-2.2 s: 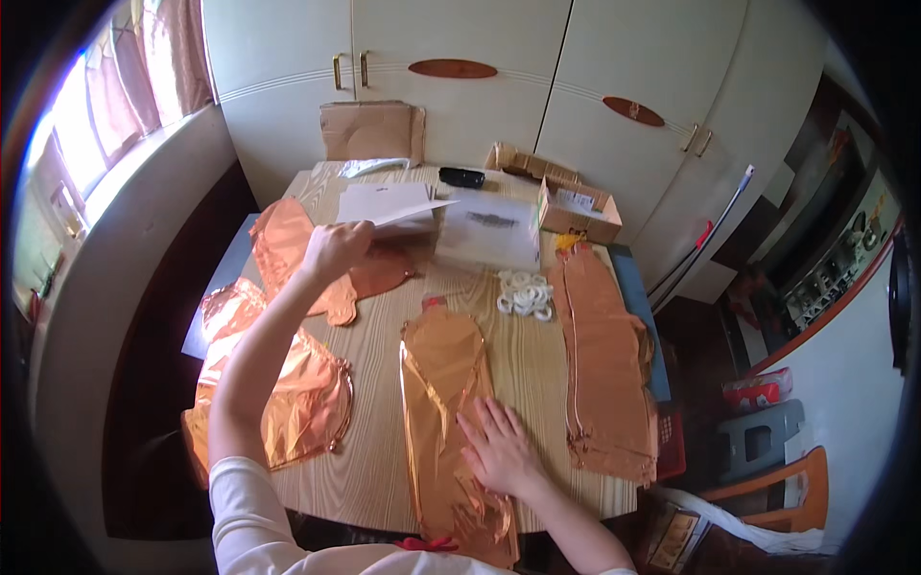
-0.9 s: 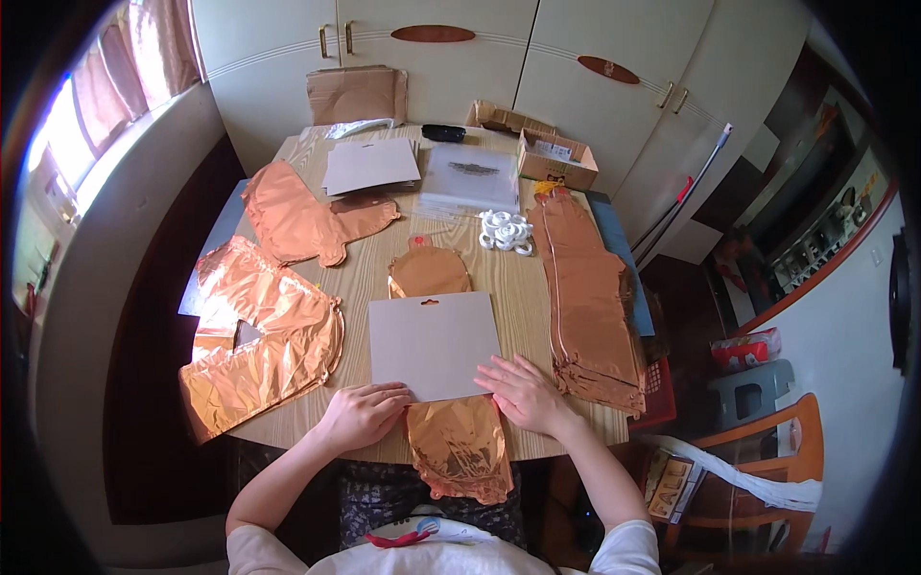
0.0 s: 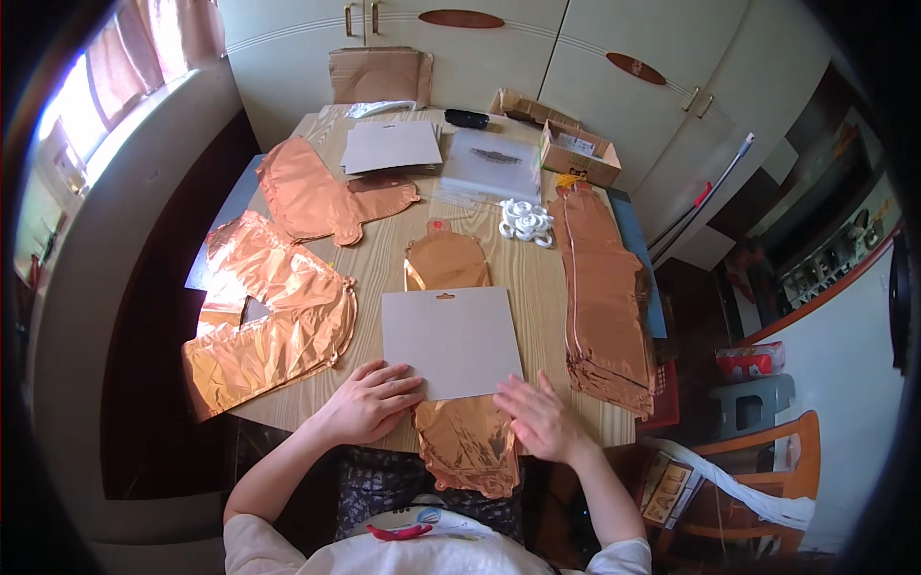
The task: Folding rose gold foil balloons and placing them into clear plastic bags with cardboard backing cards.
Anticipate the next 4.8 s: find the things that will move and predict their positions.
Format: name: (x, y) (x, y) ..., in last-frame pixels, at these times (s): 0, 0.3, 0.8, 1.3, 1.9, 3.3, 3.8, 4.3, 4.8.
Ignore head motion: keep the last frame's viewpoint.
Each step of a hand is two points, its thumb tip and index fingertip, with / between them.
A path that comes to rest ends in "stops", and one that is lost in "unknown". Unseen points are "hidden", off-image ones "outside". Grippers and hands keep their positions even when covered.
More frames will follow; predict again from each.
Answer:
right hand: (514, 422)/(495, 397) (520, 392)/(498, 369) (500, 432)/(487, 407) (502, 476)/(487, 432) (503, 466)/(481, 448) (493, 439)/(487, 346) (520, 484)/(490, 406) (500, 455)/(487, 408) (503, 452)/(486, 427)

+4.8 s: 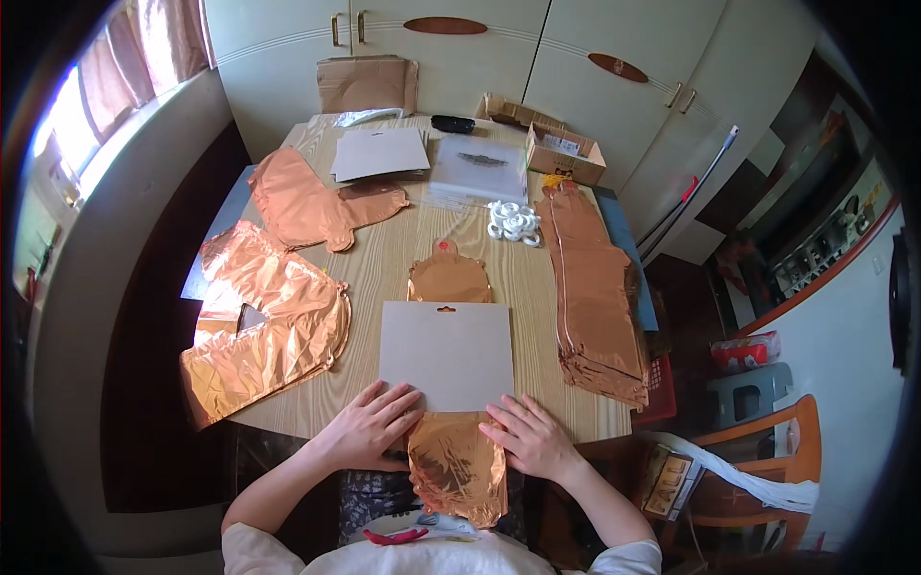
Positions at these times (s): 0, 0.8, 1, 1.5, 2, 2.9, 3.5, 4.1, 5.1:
narrow folded rose gold foil balloon bundle: (453, 414) (455, 388) (452, 347) (448, 343) stops
right hand: (500, 449)/(482, 424) (494, 406)/(502, 398) (495, 387)/(505, 385) (488, 378)/(500, 380) (489, 384)/(492, 360) (489, 383)/(485, 352) (462, 383)/(466, 351) (471, 318)/(482, 286) (464, 324)/(478, 285)

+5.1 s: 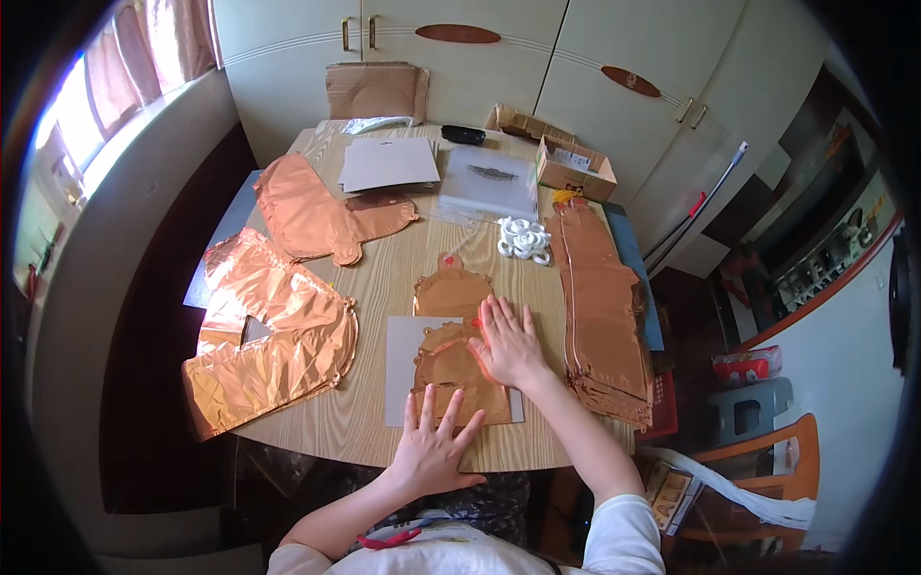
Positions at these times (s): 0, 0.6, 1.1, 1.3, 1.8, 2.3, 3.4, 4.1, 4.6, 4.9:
grey cardboard backing card: (453, 369) (453, 369) (435, 414) (437, 407) (548, 314) (540, 319) stops
narrow folded rose gold foil balloon bundle: (458, 355) (450, 373) (445, 393) (446, 391) (447, 387) stops
left hand: (482, 477)/(483, 411) (482, 493)/(481, 428) (477, 501)/(482, 441) unknown
right hand: (472, 341)/(487, 302) (472, 332)/(490, 328) (484, 351)/(488, 349) (493, 360)/(488, 351) (610, 308)/(608, 293) (415, 348)/(423, 346) (400, 416)/(403, 351) (407, 328)/(425, 287) (478, 473)/(477, 464) (480, 478)/(472, 463)

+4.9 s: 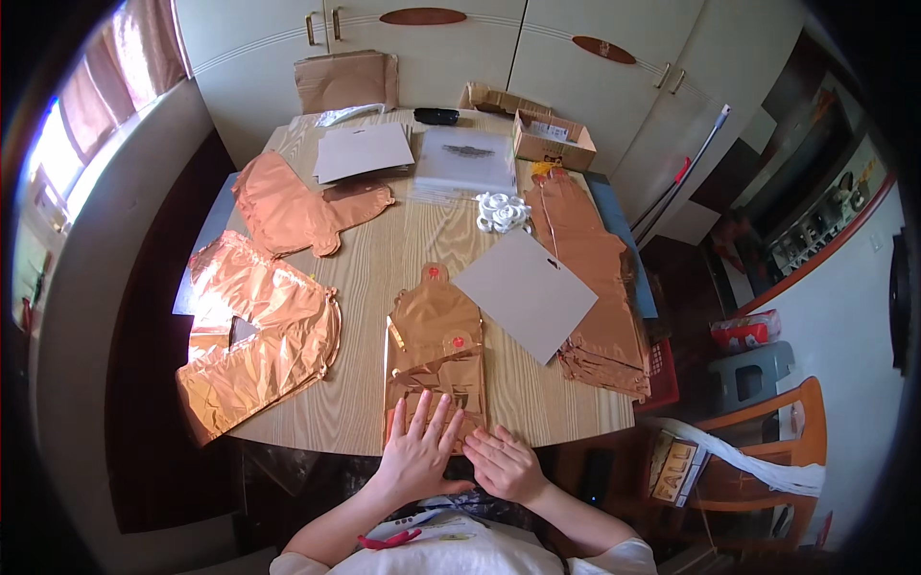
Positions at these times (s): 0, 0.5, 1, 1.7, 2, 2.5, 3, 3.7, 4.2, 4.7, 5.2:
left hand: (470, 485)/(460, 411) (425, 450)/(401, 393) (417, 436)/(402, 392) (410, 438)/(388, 390) (393, 440)/(382, 389) (397, 430)/(394, 367) (380, 432)/(389, 393) (374, 468)/(391, 441) (371, 451)/(388, 421) (383, 364)/(394, 335) (418, 416)/(415, 381)
right hand: (476, 462)/(467, 447) (474, 459)/(466, 447) (466, 446)/(473, 441) stops

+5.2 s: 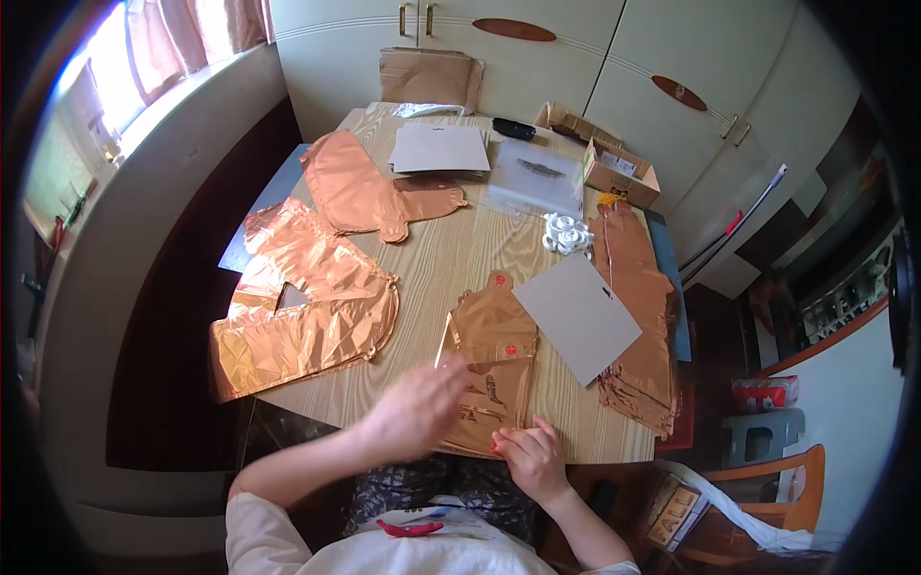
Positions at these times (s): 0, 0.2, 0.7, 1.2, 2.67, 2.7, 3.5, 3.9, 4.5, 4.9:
grey cardboard backing card: (577, 316) (577, 316) (577, 316) (577, 316) (577, 316) (577, 316) (570, 316) (592, 327) (448, 442) (467, 438)
left hand: (455, 414)/(459, 380) (478, 475)/(475, 420) (472, 487)/(472, 426) (467, 490)/(474, 428) (471, 487)/(475, 426) (472, 486)/(475, 425) (468, 475)/(468, 435) (456, 474)/(445, 430) (459, 473)/(467, 432) (484, 472)/(487, 425)
right hand: (497, 449)/(497, 439) (497, 448)/(496, 437) (497, 451)/(497, 436) (498, 450)/(504, 433) (558, 356)/(577, 315) (557, 358)/(575, 317) (597, 318)/(616, 292) (651, 295)/(638, 283) (494, 366)/(506, 350) (512, 362)/(526, 338)

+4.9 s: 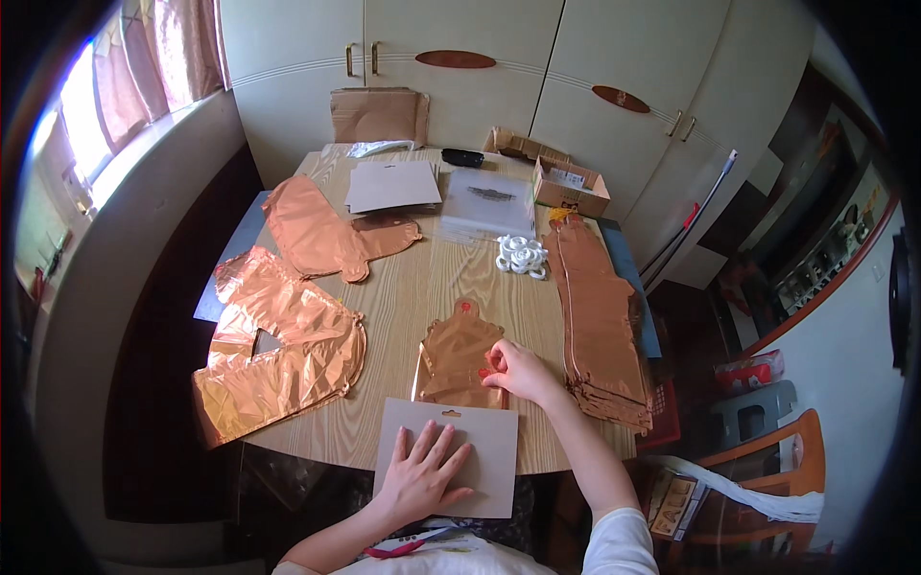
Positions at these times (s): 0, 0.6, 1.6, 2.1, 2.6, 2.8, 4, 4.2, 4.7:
grey cardboard backing card: (446, 459) hidden (459, 432) stops
narrow folded rose gold foil balloon bundle: (460, 381) (460, 381) (464, 359) (453, 347) (455, 346) (459, 341) (457, 385) (461, 388) (466, 387)
right hand: (484, 383)/(495, 359) (483, 377)/(493, 354) (476, 352)/(490, 329) (469, 355)/(478, 333) (472, 355)/(482, 323) (473, 359)/(480, 334) (478, 423)/(475, 415) (479, 424)/(475, 416) (480, 437)/(472, 420)

